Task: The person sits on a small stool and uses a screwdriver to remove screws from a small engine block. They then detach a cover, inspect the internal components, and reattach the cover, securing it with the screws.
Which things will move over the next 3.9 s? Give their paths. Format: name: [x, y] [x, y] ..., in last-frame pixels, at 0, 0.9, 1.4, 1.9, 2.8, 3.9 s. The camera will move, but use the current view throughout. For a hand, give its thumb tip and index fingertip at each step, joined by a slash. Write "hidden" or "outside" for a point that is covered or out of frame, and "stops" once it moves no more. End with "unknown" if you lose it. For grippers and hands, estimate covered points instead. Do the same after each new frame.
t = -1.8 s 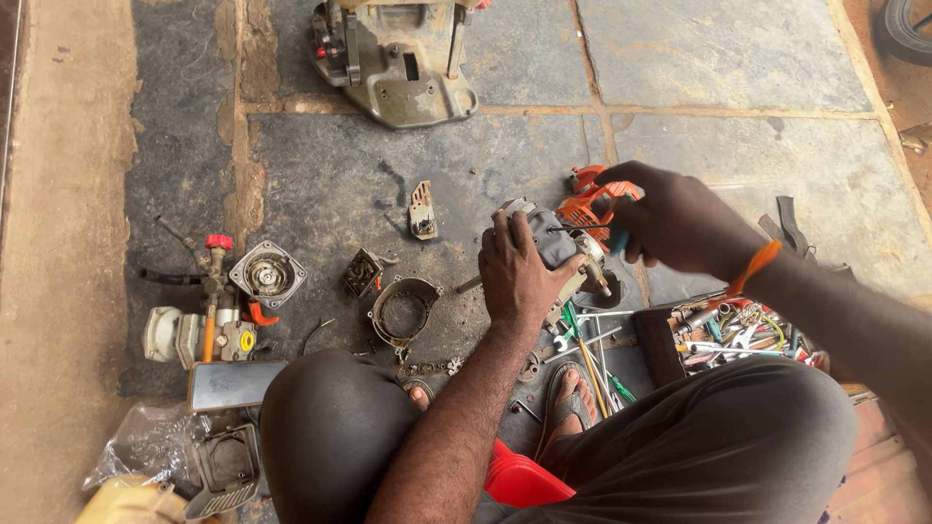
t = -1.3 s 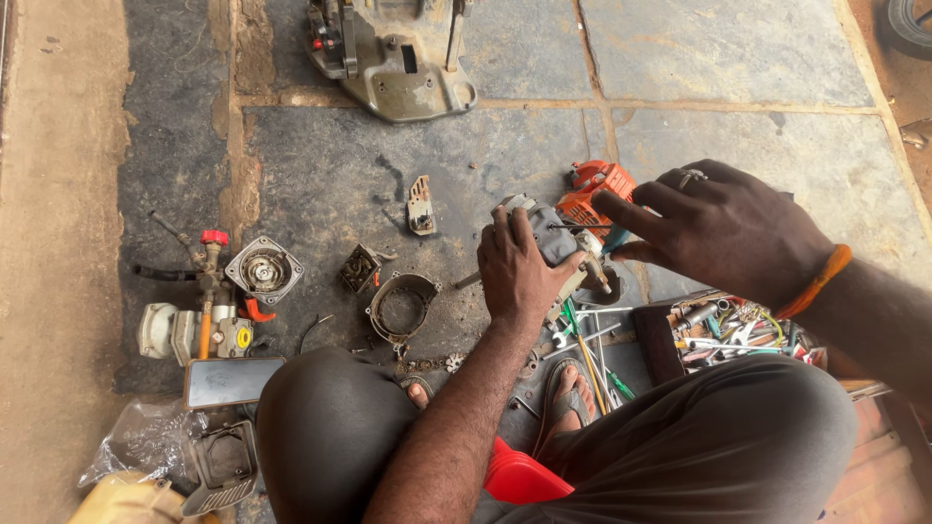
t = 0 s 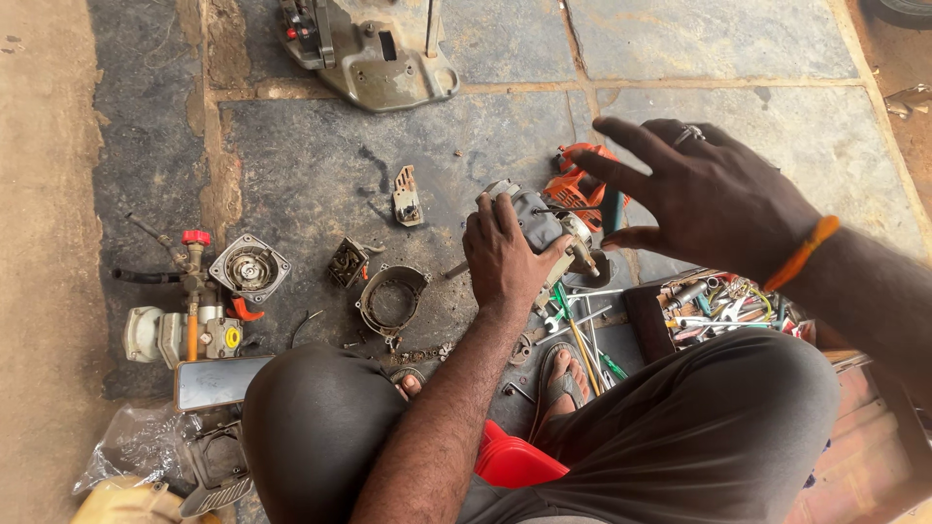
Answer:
right hand: [602, 245]/[584, 149] [592, 169]/[589, 171] [597, 242]/[582, 183] [607, 247]/[574, 169] [602, 255]/[589, 201] [582, 185]/[589, 169]

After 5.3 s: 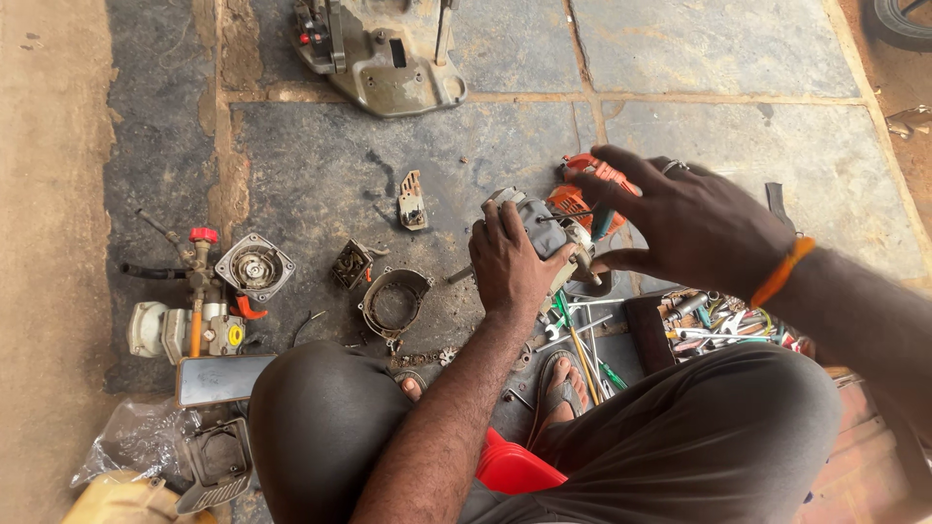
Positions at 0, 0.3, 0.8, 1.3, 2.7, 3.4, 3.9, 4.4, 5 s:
teal T-handle screwdriver: [603, 215] [599, 214] [604, 219] [606, 210] [576, 209] [604, 204] [584, 214] [584, 222] [610, 221]
left hand: [571, 250]/[504, 200] [570, 250]/[505, 201] [573, 251]/[505, 201] [572, 251]/[505, 204] [573, 247]/[513, 208] [572, 251]/[510, 211] [573, 250]/[512, 212] [573, 249]/[509, 212] [573, 270]/[509, 201]
right hand: [595, 254]/[581, 161] [589, 222]/[585, 175] [636, 246]/[595, 217] [589, 231]/[591, 151] [567, 193]/[560, 179] [617, 237]/[570, 197] [569, 227]/[613, 201] [577, 214]/[599, 220] [570, 241]/[610, 167]

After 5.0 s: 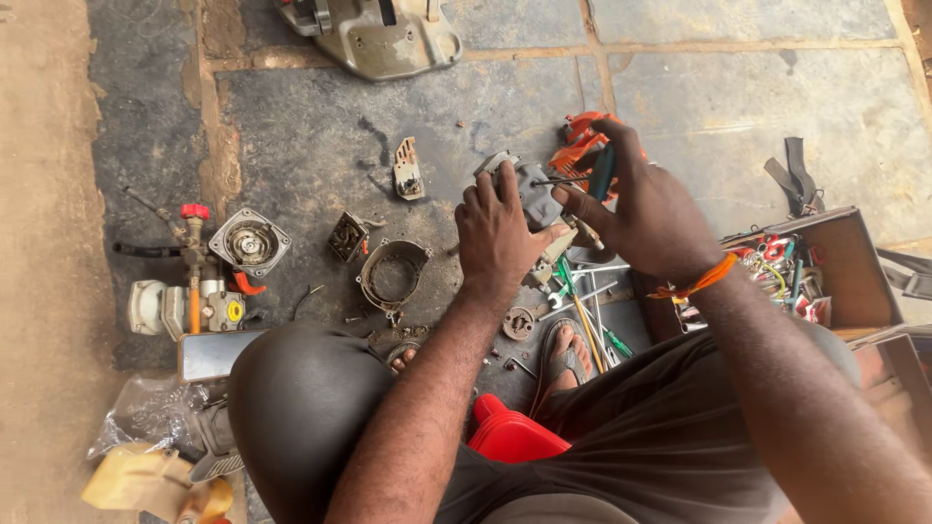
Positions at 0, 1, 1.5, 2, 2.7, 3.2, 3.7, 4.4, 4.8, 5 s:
small grey metal engine block: [539, 213] [556, 213] [547, 220] [543, 215] [541, 211] [535, 213] [534, 212] [562, 216] [578, 201] [568, 188]
teal T-handle screwdriver: [600, 178] [668, 165] hidden hidden hidden hidden hidden hidden hidden hidden
left hand: [567, 233]/[498, 161] [564, 226]/[502, 162] [520, 154]/[459, 150] [495, 193]/[476, 206] [492, 209]/[480, 203] [490, 212]/[476, 197] [493, 208]/[478, 198] [534, 209]/[525, 204] [557, 205]/[548, 191] [553, 205]/[547, 194]
right hand: [557, 200]/[599, 118] [640, 158]/[653, 161] [581, 313]/[602, 281] [615, 219]/[629, 211] [533, 248]/[561, 167] [539, 248]/[557, 168] [524, 250]/[559, 167] [559, 260]/[597, 184] [567, 255]/[614, 174] [557, 247]/[601, 168]

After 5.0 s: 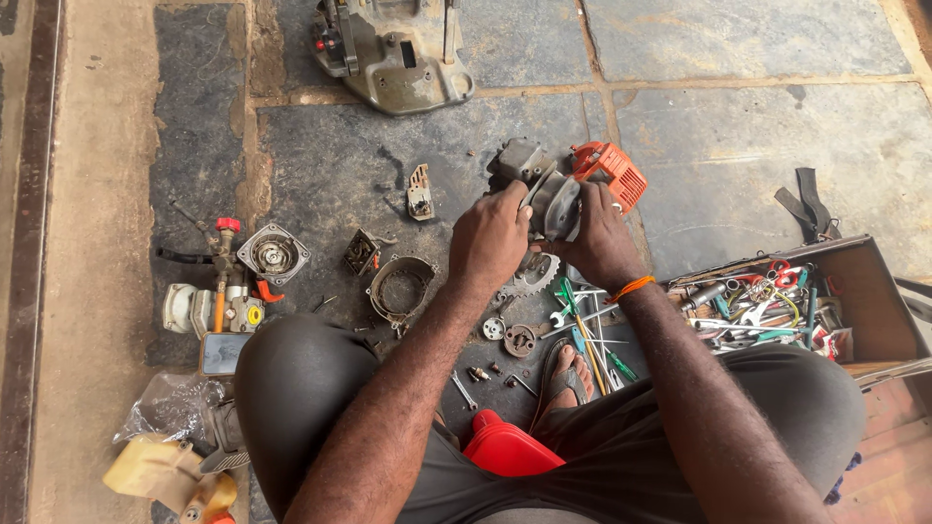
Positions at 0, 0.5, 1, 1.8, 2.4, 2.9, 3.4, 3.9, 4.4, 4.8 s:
small grey metal engine block: [542, 196] [543, 216] [549, 219] [530, 212] [495, 199] [504, 189] [544, 199] [541, 223] [543, 219] [530, 214]
left hand: [528, 211]/[522, 201] [544, 256]/[539, 246] [531, 237]/[512, 240] [528, 202]/[493, 195] [456, 176]/[433, 185] [472, 166]/[452, 177] [472, 170]/[477, 189] [480, 178]/[488, 201] [490, 179]/[478, 207] [474, 181]/[475, 208]
right hand: [534, 252]/[572, 178] [554, 273]/[580, 212] [552, 276]/[585, 210] [596, 227]/[592, 210] [560, 234]/[551, 220] [541, 235]/[544, 192] [610, 172]/[596, 171] [573, 211]/[578, 211] [573, 205]/[573, 215] [573, 198]/[564, 203]

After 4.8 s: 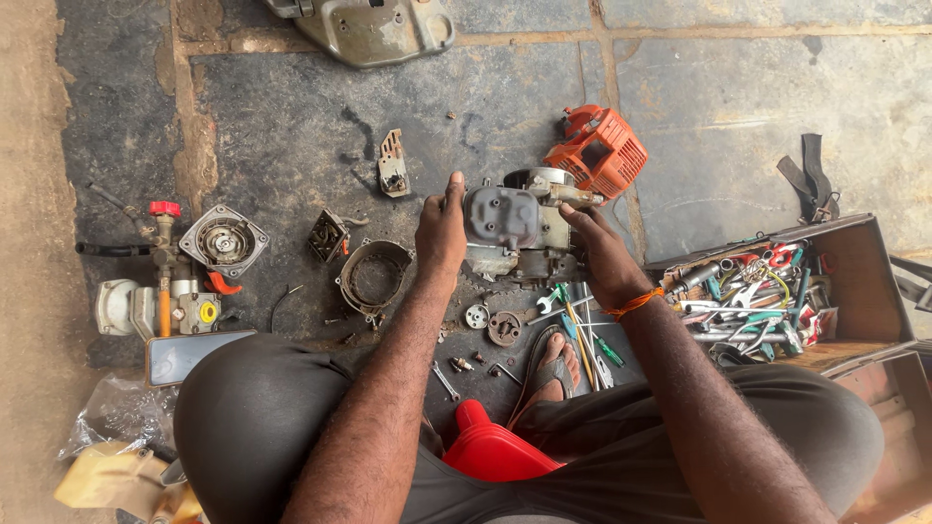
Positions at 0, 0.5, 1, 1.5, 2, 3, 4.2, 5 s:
small grey metal engine block: [520, 226] [517, 227] [501, 232] [502, 238] [532, 241] [521, 246] stops
left hand: [454, 179]/[455, 204] [447, 176]/[445, 202] [423, 177]/[430, 206] [442, 211]/[429, 217] [494, 220]/[469, 227] [262, 205]/[299, 140] [266, 286]/[300, 277] [243, 440]/[228, 446]
right hand: [570, 207]/[559, 204] [564, 210]/[557, 215] [557, 215]/[562, 211] [547, 227]/[541, 219] [553, 216]/[559, 212] [639, 239]/[656, 191] unknown

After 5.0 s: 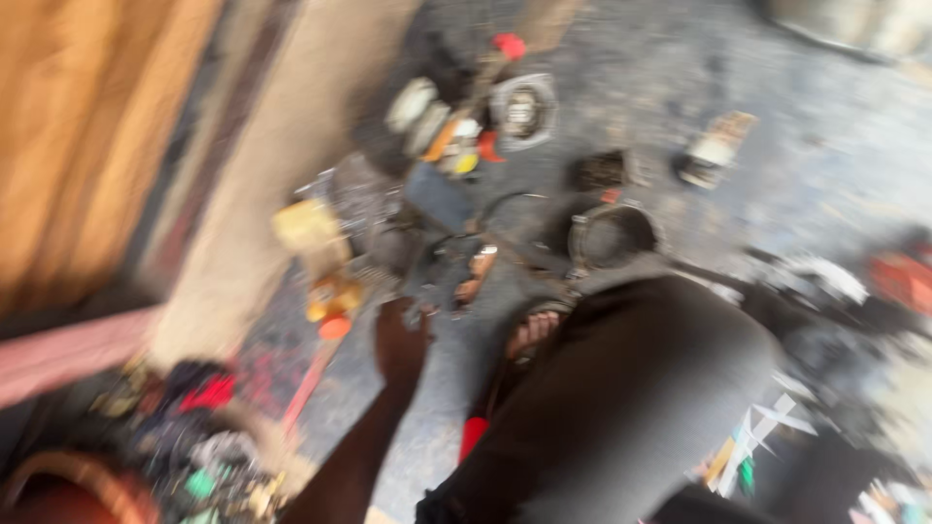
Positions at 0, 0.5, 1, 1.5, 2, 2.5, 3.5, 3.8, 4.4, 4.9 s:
black plastic cup-shaped cover: hidden [839, 404] [839, 404] [876, 447] [878, 428] [919, 439] [795, 366] [802, 382] [790, 368] [799, 373]
left hand: [430, 305]/[416, 299] [453, 243]/[447, 238] [476, 273]/[479, 261] [577, 327]/[558, 301] [587, 331]/[572, 311] [671, 358]/[636, 315] [790, 351]/[768, 338] [816, 388]/[759, 348] [804, 380]/[745, 335] [812, 400]/[763, 339]

